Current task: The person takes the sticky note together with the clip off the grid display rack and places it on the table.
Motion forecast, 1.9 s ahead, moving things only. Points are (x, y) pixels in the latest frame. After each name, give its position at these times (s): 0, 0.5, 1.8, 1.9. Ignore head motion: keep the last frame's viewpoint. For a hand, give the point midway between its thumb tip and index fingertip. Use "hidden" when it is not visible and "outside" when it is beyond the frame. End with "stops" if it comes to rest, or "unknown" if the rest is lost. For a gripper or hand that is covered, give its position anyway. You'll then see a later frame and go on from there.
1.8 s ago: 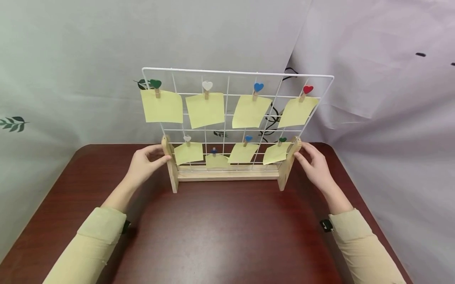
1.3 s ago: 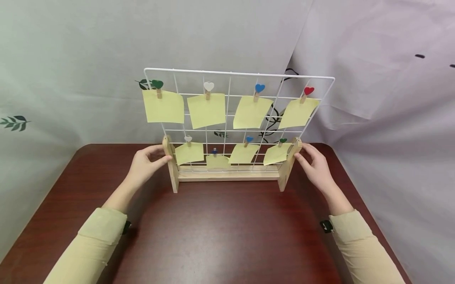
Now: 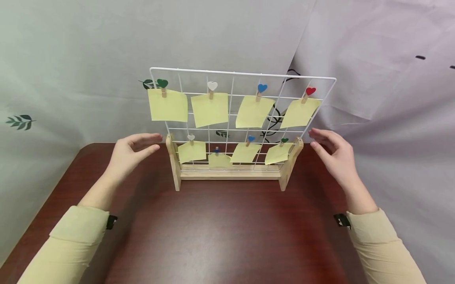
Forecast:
left hand: (154, 141) (139, 128) (142, 100) (143, 100)
right hand: (312, 138) (321, 120) (198, 94) (189, 92)

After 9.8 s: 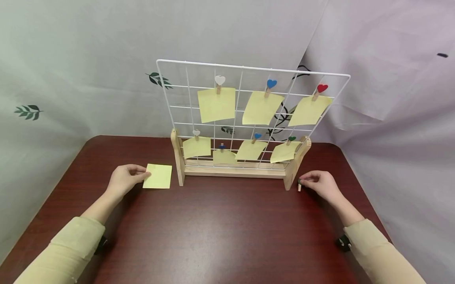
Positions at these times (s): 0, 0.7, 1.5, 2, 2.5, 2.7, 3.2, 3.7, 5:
left hand: (143, 174) (140, 176) (133, 162) (138, 153) (142, 145) (145, 142) (155, 138) (167, 133) (193, 115)
right hand: (300, 182) (300, 182) (308, 174) (311, 166) (318, 157) (318, 153) (308, 149) (291, 146) (249, 119)

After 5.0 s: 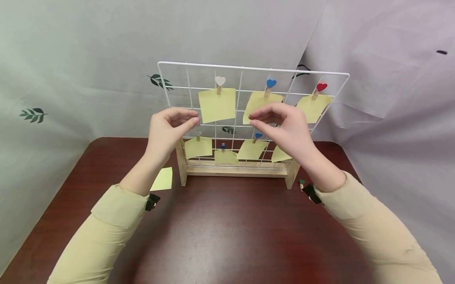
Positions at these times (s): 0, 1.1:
right hand: (250, 119) (223, 82)

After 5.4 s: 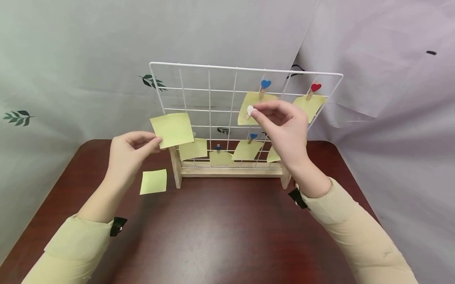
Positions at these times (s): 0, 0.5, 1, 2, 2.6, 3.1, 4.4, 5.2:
yellow sticky note: (173, 130) (157, 137) (143, 147) (130, 162) (129, 170) (129, 176) (122, 181) (120, 183)
white heart clip: (250, 112) (265, 123) (285, 132) (312, 156) (317, 166) (311, 176) (309, 184) (306, 184)
left hand: (156, 140) (140, 147) (125, 158) (111, 171) (110, 178) (108, 182) (99, 187) (96, 189)
right hand: (250, 109) (268, 118) (288, 127) (313, 152) (318, 163) (314, 172) (310, 180) (307, 181)

